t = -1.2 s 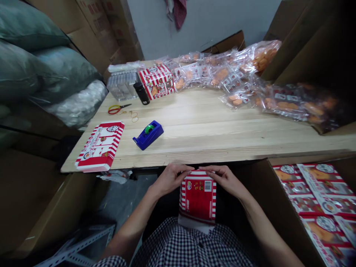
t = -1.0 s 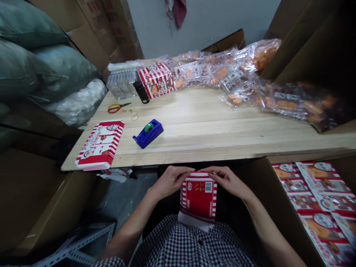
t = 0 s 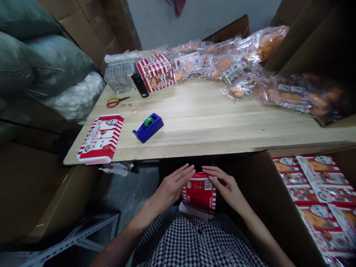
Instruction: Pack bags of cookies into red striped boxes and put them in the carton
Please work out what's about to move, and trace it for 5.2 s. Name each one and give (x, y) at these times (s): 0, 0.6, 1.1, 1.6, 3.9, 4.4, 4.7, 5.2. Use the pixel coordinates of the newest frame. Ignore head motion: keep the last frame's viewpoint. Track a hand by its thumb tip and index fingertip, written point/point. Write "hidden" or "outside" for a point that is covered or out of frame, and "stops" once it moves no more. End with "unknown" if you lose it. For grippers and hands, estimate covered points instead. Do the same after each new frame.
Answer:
red striped box: (199, 194) (204, 197) (210, 200) (203, 192) (202, 182) (197, 182) (201, 177) (199, 165)
left hand: (184, 182)/(198, 173) (185, 193)/(201, 183) (187, 196)/(205, 189) (192, 176)/(200, 168) (140, 130)/(138, 132) (134, 133)/(135, 136) (136, 139)/(135, 142) (192, 166)/(172, 140)
right hand: (212, 176)/(204, 171) (205, 180)/(197, 172) (212, 184)/(205, 176) (212, 177)/(206, 170) (216, 169)/(215, 162) (212, 164)/(214, 156) (219, 162)/(221, 155) (210, 179)/(205, 176)

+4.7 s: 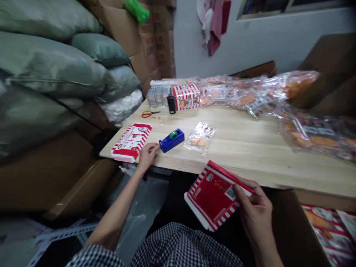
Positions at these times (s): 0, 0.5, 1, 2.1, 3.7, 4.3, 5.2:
red striped box: (216, 196) (219, 180) (218, 181) (235, 165) (218, 163) (217, 163) (220, 167)
clear bag of cookies: (200, 137) (200, 137) (200, 137) hidden hidden (180, 165) (183, 162)
left hand: (162, 146)/(160, 148) (213, 179)/(196, 153) (214, 183)/(199, 164) unknown
right hand: (237, 186)/(239, 180) (227, 198)/(223, 191) (227, 201)/(224, 196) (261, 161)/(263, 163) (215, 182)/(211, 149) (211, 178)/(205, 147) (212, 179)/(205, 151)

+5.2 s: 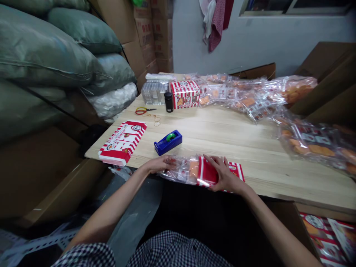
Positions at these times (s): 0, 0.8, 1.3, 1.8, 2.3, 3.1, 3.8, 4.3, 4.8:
red striped box: (220, 174) (222, 176) (220, 178) (209, 196) (208, 224) (203, 230) (206, 234) (210, 232) (211, 234)
clear bag of cookies: (181, 169) (183, 172) (186, 165) (196, 177) (213, 191) (202, 216) (207, 218) (212, 216) (213, 215)
left hand: (178, 170)/(179, 169) (176, 171)/(180, 166) (183, 162)/(183, 160) (197, 185)/(200, 190) (196, 200)/(202, 189) (191, 213)/(196, 207) (198, 212)/(202, 207) (201, 208)/(203, 206) (199, 210)/(208, 205)
right hand: (211, 187)/(205, 156) (211, 183)/(205, 156) (207, 181)/(205, 155) (196, 202)/(211, 169) (220, 218)/(248, 195) (217, 231)/(207, 220) (227, 232)/(223, 214) (235, 220)/(227, 211) (230, 215)/(227, 213)

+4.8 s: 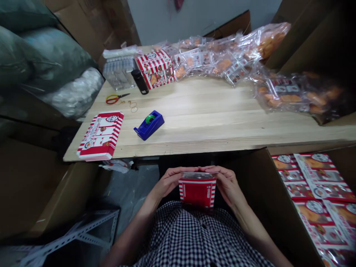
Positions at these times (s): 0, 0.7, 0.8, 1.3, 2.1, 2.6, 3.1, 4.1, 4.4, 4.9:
left hand: (185, 176)/(193, 170) (185, 173)/(192, 169) (184, 174)/(192, 170) (188, 171)/(195, 164) (187, 171)/(195, 168) (192, 172)/(191, 173) (193, 170)/(195, 170) (194, 169)/(195, 173) (187, 175)/(192, 166) (180, 173)/(186, 169)
right hand: (212, 172)/(209, 172) (208, 175)/(202, 172) (209, 177)/(203, 173) (205, 171)/(198, 167) (203, 171)/(198, 167) (196, 171)/(192, 169) (203, 167)/(199, 167) (202, 174)/(196, 168) (208, 175)/(203, 172) (200, 178)/(192, 170)

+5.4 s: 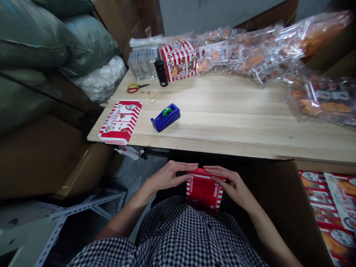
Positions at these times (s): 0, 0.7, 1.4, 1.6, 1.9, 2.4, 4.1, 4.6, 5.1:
red striped box: (204, 190) (202, 191) (202, 190) (206, 189) (216, 167) (222, 162) outside outside hidden
red striped box: (121, 122) (121, 122) (121, 122) (121, 122) (121, 122) (121, 122) hidden hidden (215, 159)
left hand: (192, 177)/(200, 167) (156, 118)/(155, 119) (153, 126)/(152, 130) (153, 129)/(153, 131) (187, 149)/(188, 145) (220, 159)/(202, 141) unknown
right hand: (214, 176)/(205, 170) (212, 180)/(204, 175) (214, 178)/(207, 172) (222, 176)/(216, 169) (230, 171)/(224, 165) (228, 171)/(224, 158) outside (355, 221)/(342, 205) (277, 179)/(258, 164)

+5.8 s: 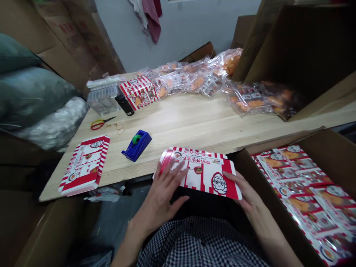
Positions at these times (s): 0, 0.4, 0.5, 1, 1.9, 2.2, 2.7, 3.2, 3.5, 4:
red striped box: (197, 171) (200, 171) (200, 173) (202, 173) (197, 191) (195, 195) (194, 197) (196, 197) (196, 197) (197, 203)
left hand: (182, 189)/(185, 169) (178, 177)/(178, 165) (187, 181)/(181, 165) (201, 190)/(188, 170) (176, 183)/(169, 161) (179, 183)/(178, 170) (175, 176)/(178, 173) (178, 170)/(176, 168) (180, 169)/(180, 163) (181, 180)/(185, 175)
right hand: (227, 176)/(218, 165) (236, 165)/(222, 151) (223, 168)/(220, 152) (206, 172)/(213, 156) (199, 192)/(195, 182) (201, 198)/(193, 186) (203, 175)/(199, 164) (204, 166)/(205, 170) (203, 166)/(198, 156) (208, 175)/(203, 174)

